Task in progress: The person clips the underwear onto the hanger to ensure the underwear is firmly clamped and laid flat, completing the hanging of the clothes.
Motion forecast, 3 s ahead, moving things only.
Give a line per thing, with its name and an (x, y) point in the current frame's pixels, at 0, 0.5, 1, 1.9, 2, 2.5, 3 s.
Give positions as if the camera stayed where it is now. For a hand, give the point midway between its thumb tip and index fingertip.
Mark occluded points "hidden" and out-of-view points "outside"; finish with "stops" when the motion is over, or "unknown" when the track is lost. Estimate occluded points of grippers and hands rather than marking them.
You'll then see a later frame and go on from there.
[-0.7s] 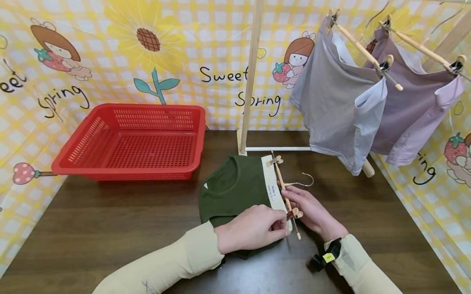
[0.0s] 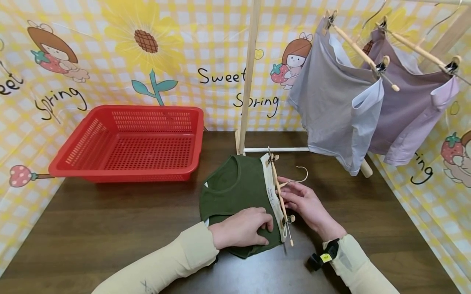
dark green underwear: (241, 200) (246, 205) (250, 198) (261, 191) (267, 183) (288, 123) (288, 79)
wooden clip hanger: (280, 194) (282, 192) (286, 185) (287, 169) (290, 162) (306, 109) (307, 39)
left hand: (261, 236) (260, 196) (244, 118) (241, 86) stops
right hand: (271, 185) (273, 180) (277, 175) (279, 161) (283, 155) (300, 102) (301, 34)

